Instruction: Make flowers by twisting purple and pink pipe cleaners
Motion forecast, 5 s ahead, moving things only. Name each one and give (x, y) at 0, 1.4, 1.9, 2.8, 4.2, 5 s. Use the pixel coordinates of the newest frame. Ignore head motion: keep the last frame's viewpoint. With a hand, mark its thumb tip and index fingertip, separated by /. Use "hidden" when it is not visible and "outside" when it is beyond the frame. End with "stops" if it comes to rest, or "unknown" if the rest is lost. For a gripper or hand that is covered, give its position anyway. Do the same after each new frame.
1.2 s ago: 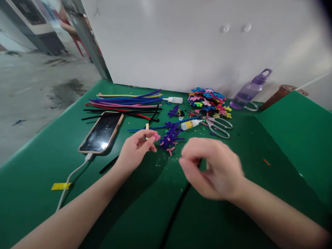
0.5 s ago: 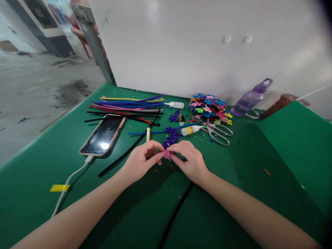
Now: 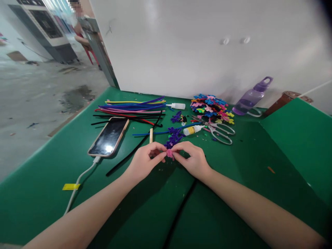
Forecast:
small pink pipe cleaner flower: (170, 153) (171, 155) (169, 152) (168, 152) (163, 156) (166, 153)
left hand: (167, 153)/(168, 151) (170, 155)/(168, 156) (168, 153)/(166, 154) (166, 154)/(165, 154) (166, 161)/(165, 158) (169, 158)/(168, 153)
right hand: (175, 154)/(171, 153) (175, 156)/(171, 155) (171, 156)/(171, 152) (173, 157)/(169, 156) (174, 163)/(162, 161) (174, 159)/(167, 148)

